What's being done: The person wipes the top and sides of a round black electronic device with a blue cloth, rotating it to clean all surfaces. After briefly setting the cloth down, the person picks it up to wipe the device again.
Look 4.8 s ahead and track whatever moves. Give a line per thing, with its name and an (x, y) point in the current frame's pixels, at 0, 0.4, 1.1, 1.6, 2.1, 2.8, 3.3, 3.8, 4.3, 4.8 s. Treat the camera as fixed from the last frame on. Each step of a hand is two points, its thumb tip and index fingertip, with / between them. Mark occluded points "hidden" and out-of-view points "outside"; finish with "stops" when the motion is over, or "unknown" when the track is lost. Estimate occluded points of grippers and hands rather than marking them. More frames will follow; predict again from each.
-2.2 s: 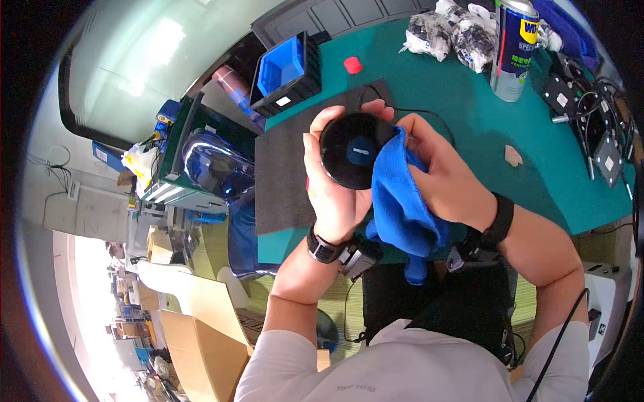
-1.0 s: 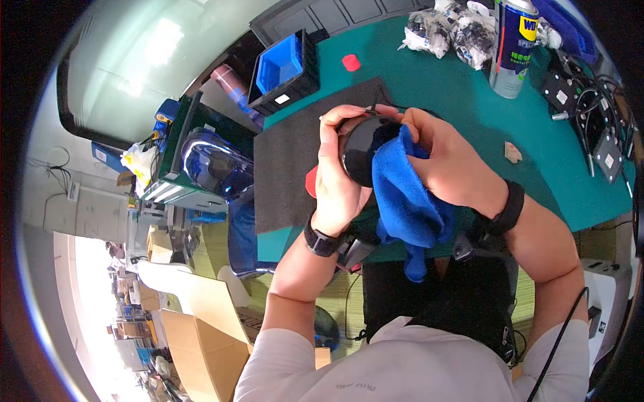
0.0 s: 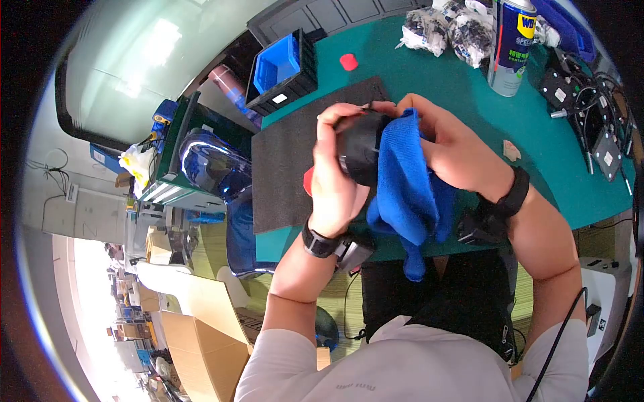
round black corded device: (367, 149) (366, 149) (340, 139) (338, 143) (339, 138) (327, 135) (350, 141) (385, 165) (375, 156) (368, 154)
blue microfiber cloth: (409, 189) (412, 189) (411, 178) (410, 182) (403, 193) (426, 185) (407, 189) (421, 183) (389, 195) (398, 187)
left hand: (326, 126)/(360, 111) (310, 123)/(351, 111) (290, 124)/(321, 100) (293, 124)/(320, 96) (298, 121)/(329, 93) (302, 121)/(323, 97) (317, 120)/(349, 102) (343, 129)/(384, 118) (334, 127)/(372, 115) (331, 129)/(368, 118)
right hand: (394, 142)/(391, 127) (396, 147)/(398, 135) (426, 116)/(384, 121) (405, 139)/(388, 130) (390, 163)/(386, 152) (423, 127)/(400, 135) (397, 143)/(408, 107) (394, 146)/(377, 117) (378, 175)/(361, 115) (388, 161)/(361, 113)

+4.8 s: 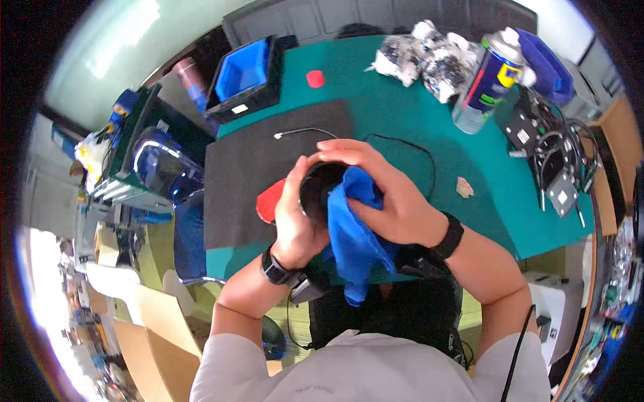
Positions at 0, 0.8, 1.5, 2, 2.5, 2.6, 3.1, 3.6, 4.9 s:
round black corded device: (328, 191) (328, 179) (328, 164) (358, 149) (348, 151) (346, 150) (345, 150) (362, 160) (373, 171)
blue microfiber cloth: (356, 229) (478, 261) (541, 291) (514, 230) (503, 228) (500, 227) (504, 220) (418, 185) (408, 200)
left hand: (294, 162)/(331, 154) (290, 146)/(328, 136) (275, 128)/(322, 112) (320, 118)/(367, 107) (305, 124)/(345, 109) (302, 123)/(342, 109) (301, 124)/(341, 110) (321, 129)/(362, 118) (324, 146)/(374, 134)
right hand: (347, 201)/(328, 155) (517, 238)/(527, 223) (610, 253)/(593, 260) (509, 215)/(513, 204) (489, 219)/(491, 203) (486, 219)/(488, 204) (498, 212)/(500, 198) (415, 198)/(408, 168) (400, 217)/(401, 197)

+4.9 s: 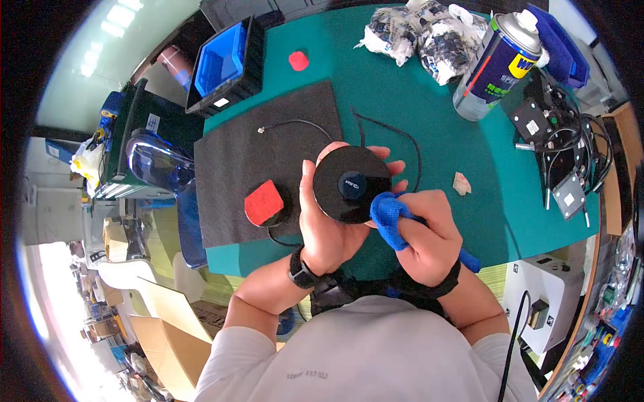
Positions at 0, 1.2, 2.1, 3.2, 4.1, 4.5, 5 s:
blue microfiber cloth: (390, 218) (405, 200) (391, 225) (390, 224) (393, 208) (394, 196) (393, 198)
right hand: (383, 233)/(381, 220) (384, 223)/(385, 202) (387, 239)/(388, 226) (389, 237)/(386, 226) (384, 222)/(388, 207) (381, 224)/(380, 199) (382, 225)/(382, 206)

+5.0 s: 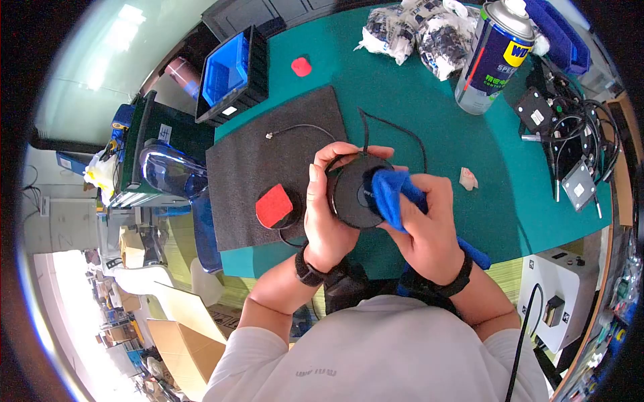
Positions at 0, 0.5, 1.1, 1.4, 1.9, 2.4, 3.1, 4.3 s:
round black corded device: (362, 191) (363, 193) (364, 191) (358, 190) (348, 189) (367, 199) (367, 196) (367, 201)
blue microfiber cloth: (394, 196) (392, 200) (398, 198) (385, 239) (426, 193) (419, 198) (418, 217) (426, 201)
left hand: (305, 164)/(354, 146) (304, 169)/(355, 147) (311, 165)/(360, 148) (302, 165)/(351, 145) (305, 164)/(348, 141) (324, 166)/(373, 153) stops
right hand: (386, 223)/(383, 204) (379, 226)/(380, 200) (383, 228)/(385, 198) (385, 255)/(384, 242) (402, 206)/(417, 187) (378, 246)/(405, 180) (384, 242)/(410, 220) (398, 234)/(416, 178)

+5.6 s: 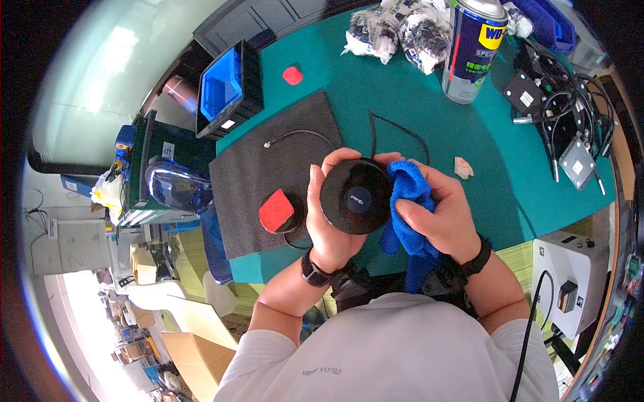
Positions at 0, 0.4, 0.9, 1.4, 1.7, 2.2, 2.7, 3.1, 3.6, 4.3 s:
round black corded device: (357, 197) (356, 197) (365, 205) (366, 202) (352, 194) (355, 193) (354, 189) (366, 191) (347, 181) (361, 194)
blue microfiber cloth: (411, 216) (410, 219) (415, 217) (416, 215) (405, 224) (407, 217) (408, 203) (391, 185) stops
left hand: (311, 166)/(357, 152) (307, 170)/(349, 156) (309, 170)/(356, 159) (313, 166)/(363, 158) (304, 166)/(348, 152) (304, 163)/(346, 150) (298, 165)/(345, 149) (315, 163)/(358, 151) (301, 159)/(341, 146) (319, 162)/(359, 154)
right hand: (394, 205)/(398, 193) (393, 209)/(403, 200) (399, 195)/(388, 172) (400, 187)/(388, 168) (392, 195)/(382, 185) (393, 193)/(381, 180) (394, 195)/(398, 177) (383, 209)/(384, 187) (383, 213)/(384, 191) (386, 214)/(386, 195)

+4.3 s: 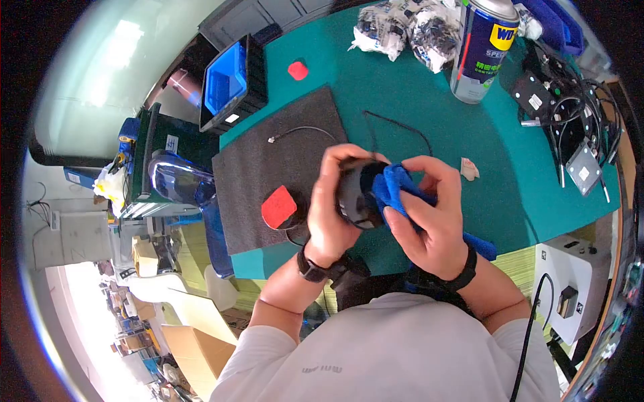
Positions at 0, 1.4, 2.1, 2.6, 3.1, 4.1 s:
round black corded device: (366, 194) (372, 206) (355, 194) (368, 196) (362, 191) (200, 160)
blue microfiber cloth: (396, 190) (395, 205) (409, 197) (412, 212) (405, 203) (261, 161)
left hand: (323, 161)/(365, 153) (344, 162)/(385, 168) (307, 160)/(354, 152) (324, 161)/(371, 149) (315, 160)/(359, 146) (145, 162)/(147, 107)
right hand: (391, 215)/(392, 196) (390, 225)/(391, 206) (393, 209)/(399, 179) (390, 194)/(398, 164) (383, 189)/(393, 160) (227, 110)/(220, 61)

